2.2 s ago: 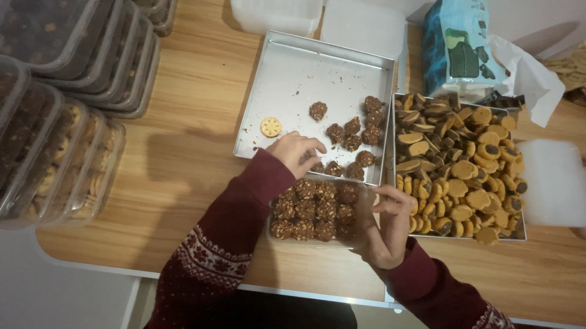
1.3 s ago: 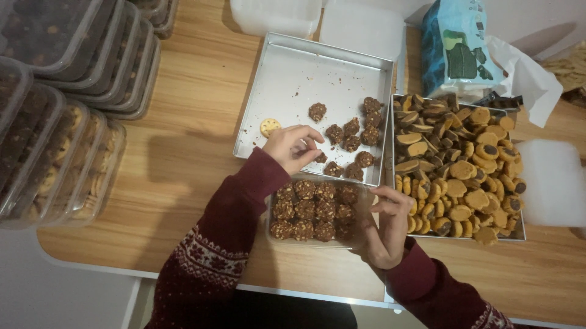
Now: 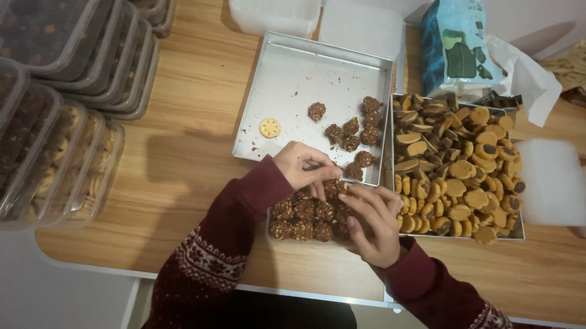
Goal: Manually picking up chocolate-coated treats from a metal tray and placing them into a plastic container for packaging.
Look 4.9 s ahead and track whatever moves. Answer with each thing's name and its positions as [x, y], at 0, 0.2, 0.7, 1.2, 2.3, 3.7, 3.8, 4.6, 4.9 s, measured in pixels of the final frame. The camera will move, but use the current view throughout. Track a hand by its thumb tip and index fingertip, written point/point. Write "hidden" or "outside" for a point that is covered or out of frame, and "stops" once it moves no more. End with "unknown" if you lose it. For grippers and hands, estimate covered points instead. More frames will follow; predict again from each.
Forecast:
chocolate nut-coated ball: [333, 188] [335, 191] [344, 194] [339, 208] [352, 189] hidden hidden hidden hidden
left hand: [342, 173]/[340, 180] [341, 178]/[339, 181] [341, 188]/[338, 189] [341, 206]/[334, 205] [346, 191]/[347, 180] [334, 162]/[342, 161] [328, 167]/[342, 164] [337, 177]/[337, 175] [336, 176]/[336, 172]
right hand: [350, 216]/[341, 197] [350, 216]/[343, 195] [347, 210]/[353, 189] [340, 213]/[347, 199] [354, 201]/[360, 187] [363, 210]/[370, 197] stops

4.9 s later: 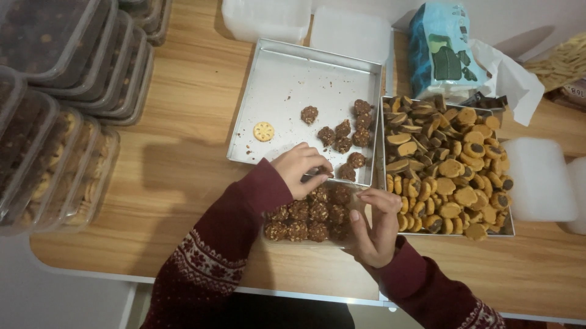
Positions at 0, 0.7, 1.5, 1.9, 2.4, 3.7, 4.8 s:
small chocolate nut-coated ball: [324, 172] [339, 184] [339, 187] [343, 185] [338, 191] [312, 160] [313, 162]
left hand: [328, 176]/[329, 172] [336, 181]/[339, 172] [336, 200]/[345, 173] [338, 192]/[340, 173] [339, 185]/[334, 187] [319, 147]/[323, 151] [310, 143]/[316, 124]
right hand: [356, 208]/[361, 198] [344, 210]/[353, 185] [347, 209]/[354, 183] [346, 206]/[354, 188] [345, 211]/[339, 197] [340, 238]/[346, 229] [344, 235]/[345, 232]

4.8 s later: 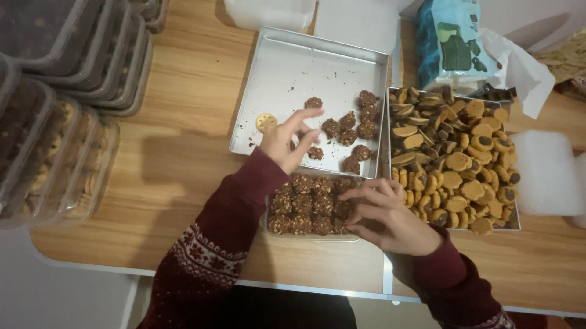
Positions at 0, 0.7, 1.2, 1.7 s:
left hand: [316, 134]/[322, 115] [315, 141]/[317, 127] [318, 133]/[319, 123] [308, 131]/[307, 118]
right hand: [349, 229]/[351, 226] [474, 189]/[475, 178] [565, 190]/outside [526, 185]/outside

